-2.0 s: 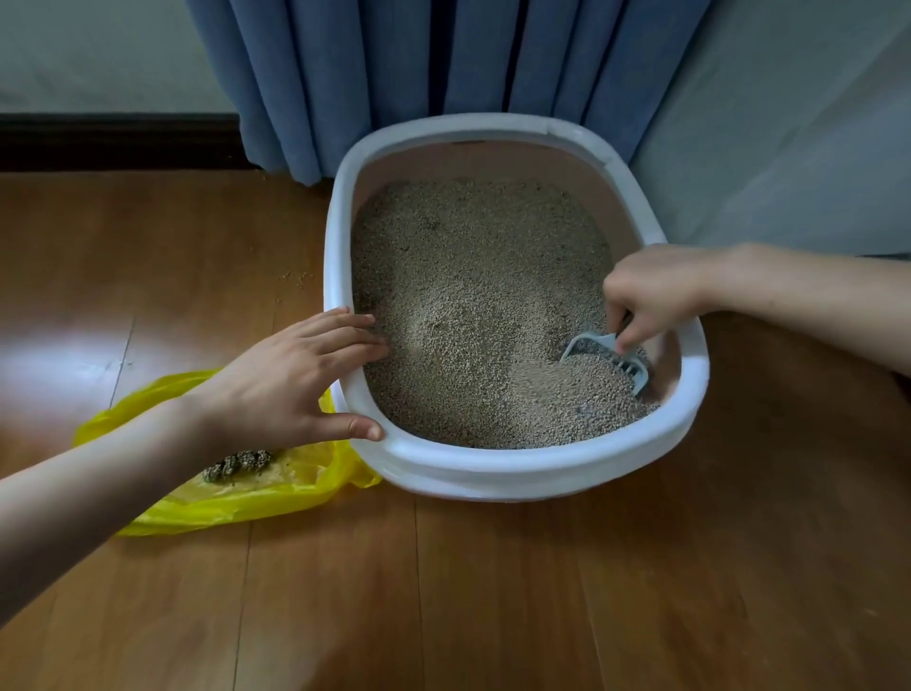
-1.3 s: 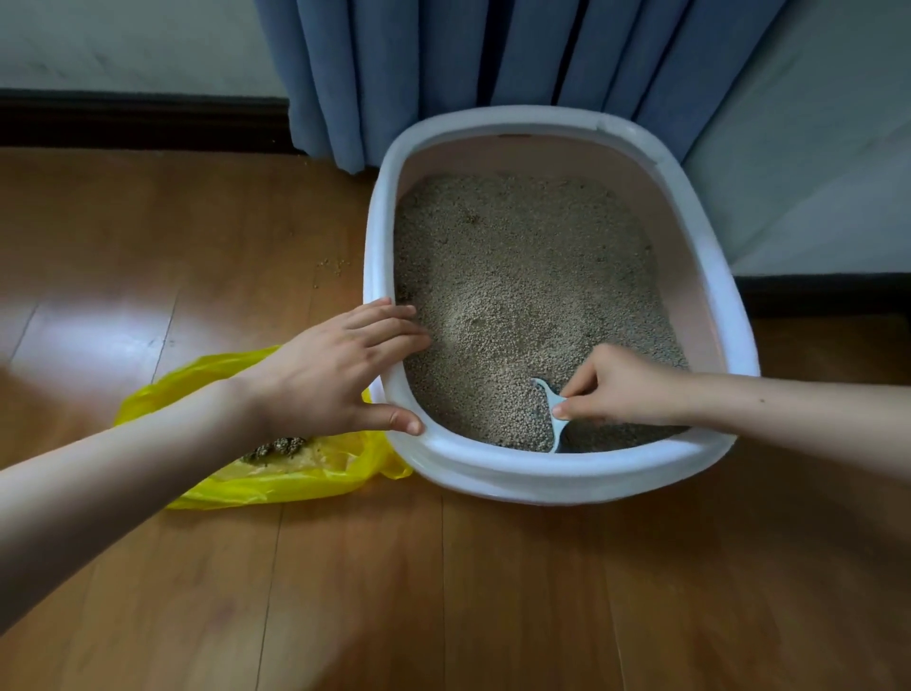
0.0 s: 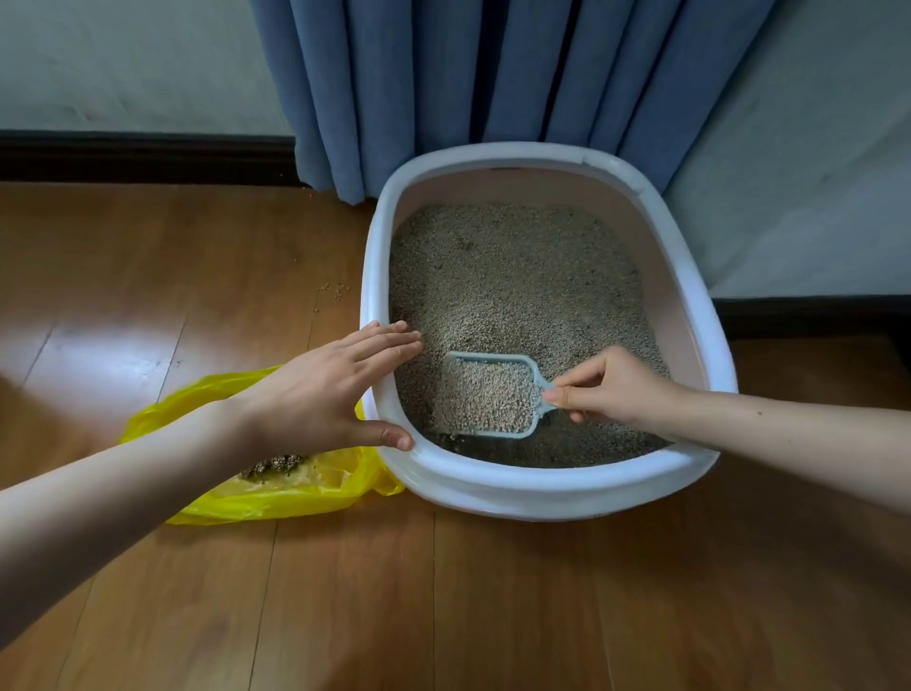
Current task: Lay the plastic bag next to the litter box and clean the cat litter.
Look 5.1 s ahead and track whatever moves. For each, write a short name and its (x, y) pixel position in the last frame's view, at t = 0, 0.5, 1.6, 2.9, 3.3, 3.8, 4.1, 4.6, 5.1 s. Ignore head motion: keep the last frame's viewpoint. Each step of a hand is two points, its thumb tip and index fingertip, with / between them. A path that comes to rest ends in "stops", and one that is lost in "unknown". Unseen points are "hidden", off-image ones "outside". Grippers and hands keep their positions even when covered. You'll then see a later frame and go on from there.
light blue slotted litter scoop: (498, 395) (504, 387) (505, 321) (492, 322) (501, 314) (528, 246) (528, 203) (470, 233) (441, 269)
left hand: (419, 438)/(423, 335) (419, 439)/(424, 336) (409, 445)/(414, 350) (408, 443)/(414, 350) (404, 438)/(413, 373) (403, 436)/(408, 383) stops
right hand: (542, 395)/(536, 397) (551, 391)/(543, 394) (519, 306)/(531, 316) (540, 326)/(536, 328) (554, 317)/(548, 319) (568, 232)/(576, 241) (569, 183)/(572, 196) (485, 228)/(502, 236) (450, 261)/(459, 279)

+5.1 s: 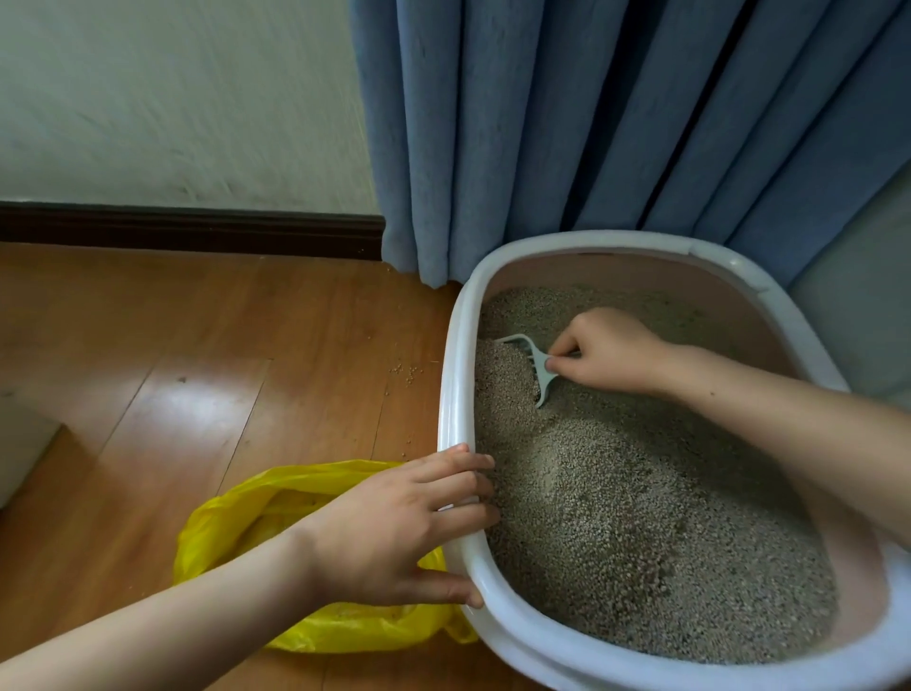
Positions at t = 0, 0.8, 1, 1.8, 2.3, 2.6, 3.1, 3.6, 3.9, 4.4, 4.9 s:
light blue slotted litter scoop: (530, 368) (534, 406) (555, 398) (599, 469) (596, 460) (589, 443) (471, 389) (353, 486) (332, 491) (429, 353) (570, 429)
left hand: (489, 585)/(492, 511) (491, 586)/(493, 512) (490, 590)/(494, 515) (491, 591)/(495, 513) (491, 590)/(496, 514) (488, 590)/(495, 512) (360, 496)/(370, 464) (231, 518)/(251, 470) (227, 514)/(252, 477) (267, 492)/(284, 446) (445, 522)/(457, 464)
right hand: (542, 360)/(549, 379) (582, 411)/(576, 422) (605, 404)/(604, 420) (649, 462)/(655, 485) (650, 451)/(668, 477) (642, 441)/(648, 463) (532, 387)/(528, 406) (407, 473)/(408, 469) (431, 473)/(423, 480) (497, 380)/(496, 395) (619, 413)/(636, 420)

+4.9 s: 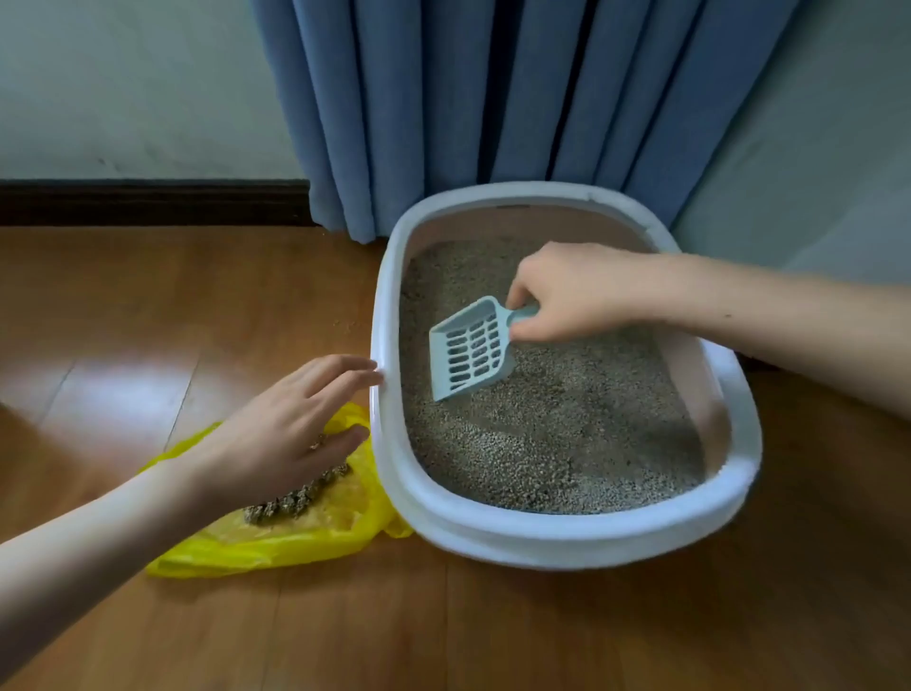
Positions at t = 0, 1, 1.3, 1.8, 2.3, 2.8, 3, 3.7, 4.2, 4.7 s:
light blue slotted litter scoop: (474, 343) (533, 343) (493, 333) (439, 337) (455, 359) (590, 322) (484, 355) (571, 389) (447, 411) (562, 343)
left hand: (368, 428)/(380, 384) (380, 436)/(392, 396) (376, 432)/(392, 396) (405, 472)/(409, 409) stops
right hand: (511, 324)/(529, 332) (550, 307)/(572, 297) (551, 306)/(542, 302) (466, 322)/(504, 325) (476, 351)/(508, 338) (616, 310)/(661, 314) (517, 340)/(568, 346) (600, 381)/(645, 376) (473, 402)/(529, 396) (595, 334)/(628, 361)

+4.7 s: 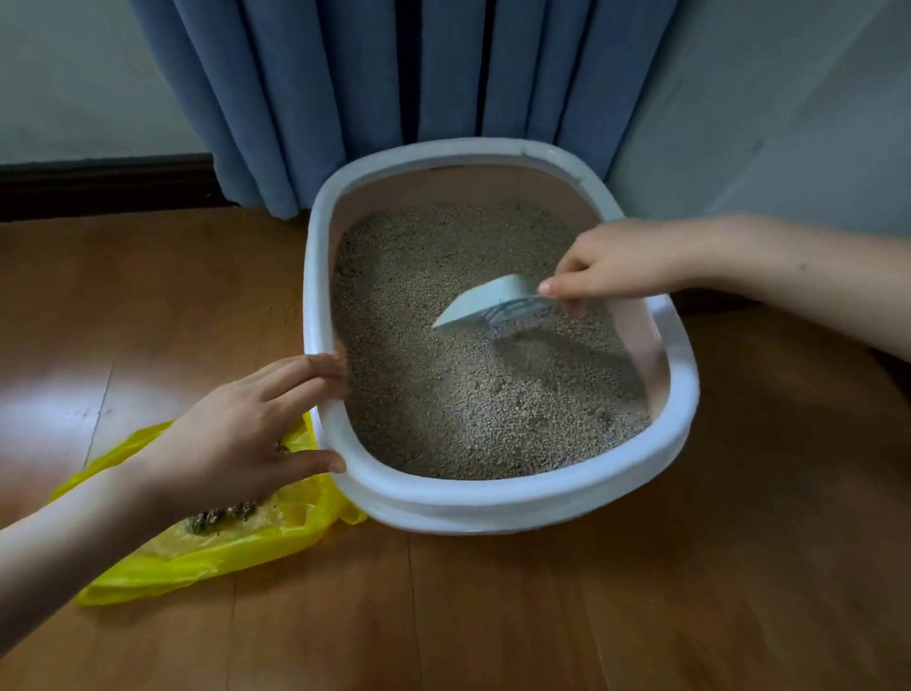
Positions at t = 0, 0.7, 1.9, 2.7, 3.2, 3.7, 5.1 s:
light blue slotted litter scoop: (501, 305) (583, 335) (423, 385) (452, 351) (601, 331) (559, 408) (429, 318)
left hand: (346, 460)/(348, 395) (347, 460)/(345, 395) (346, 452)/(345, 389) (365, 473)/(367, 434) (368, 473)/(366, 438) (368, 468)/(361, 438) (365, 468)/(361, 428)
right hand: (532, 291)/(568, 317) (581, 316)/(627, 323) (421, 361)/(456, 380) (488, 318)/(522, 342) (590, 289)/(621, 285) (551, 376)/(594, 377) (454, 281)/(477, 304)

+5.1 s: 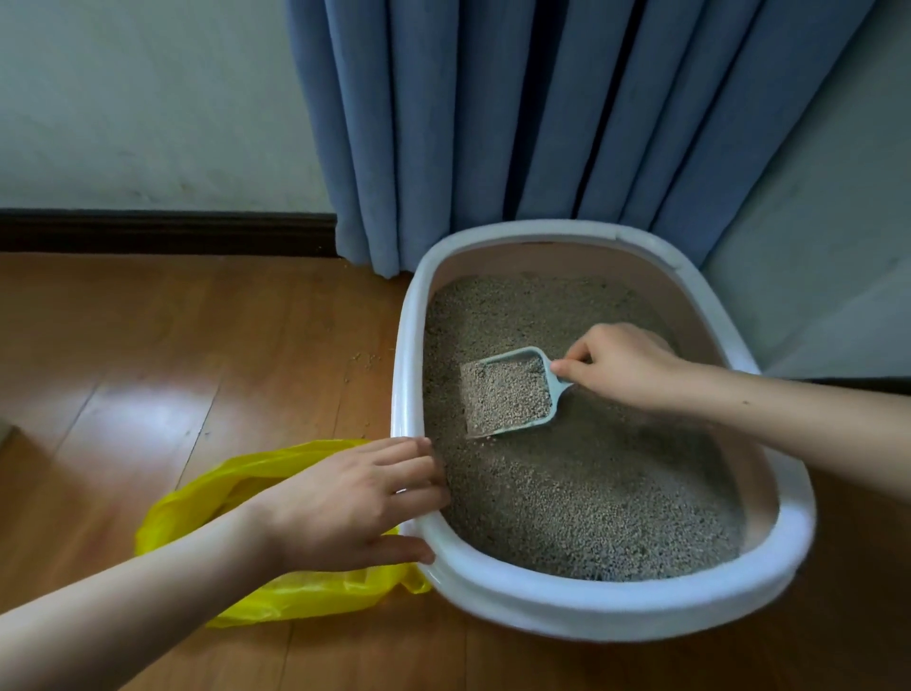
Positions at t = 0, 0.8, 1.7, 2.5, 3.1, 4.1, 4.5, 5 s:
light blue slotted litter scoop: (514, 390) (473, 385) (515, 396) (517, 409) (499, 389) (317, 458) (311, 437) (531, 315)
left hand: (443, 541)/(440, 496) (440, 536)/(436, 497) (441, 542)/(441, 498) (443, 545)/(440, 502) (438, 545)/(440, 499) (238, 501)/(258, 475) (223, 494)/(255, 468) (385, 455)/(395, 410)
right hand: (545, 358)/(564, 383) (482, 362)/(511, 386) (558, 373)/(587, 409) (562, 387)/(597, 424) (544, 373)/(569, 412) (448, 466)/(411, 456) (397, 440)/(400, 440) (576, 314)/(588, 340)

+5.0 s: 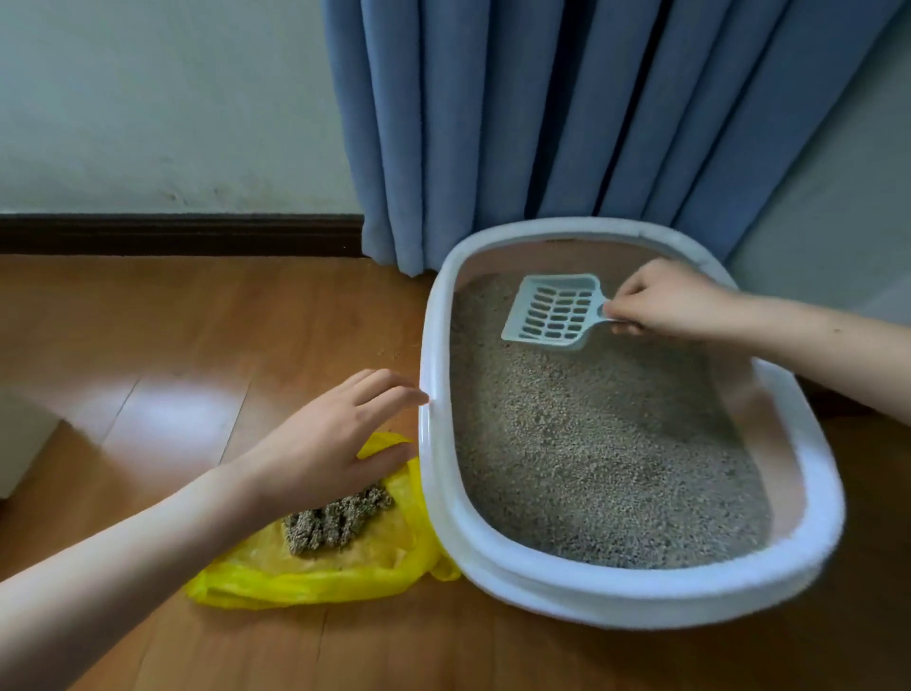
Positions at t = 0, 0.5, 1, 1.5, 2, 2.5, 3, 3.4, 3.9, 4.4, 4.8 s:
light blue slotted litter scoop: (557, 311) (596, 253) (487, 277) (493, 319) (487, 302) (527, 315) (493, 379) (543, 377) (477, 400) (567, 378) (511, 449)
left hand: (418, 445)/(427, 403) (458, 472)/(460, 397) (461, 472)/(466, 395) (463, 474)/(470, 393) (462, 478)/(469, 397) (461, 477)/(470, 397) (461, 478)/(470, 401) (458, 479)/(468, 404) (447, 481)/(461, 419) stops
right hand: (602, 309)/(614, 335) (650, 276)/(641, 290) (514, 270)/(518, 279) (538, 287)/(536, 298) (524, 299)/(524, 307) (596, 274)/(585, 294) (548, 367)/(535, 371) (602, 331)/(573, 350) (548, 386)/(529, 392) (633, 326)/(603, 339) (564, 415)/(546, 422)

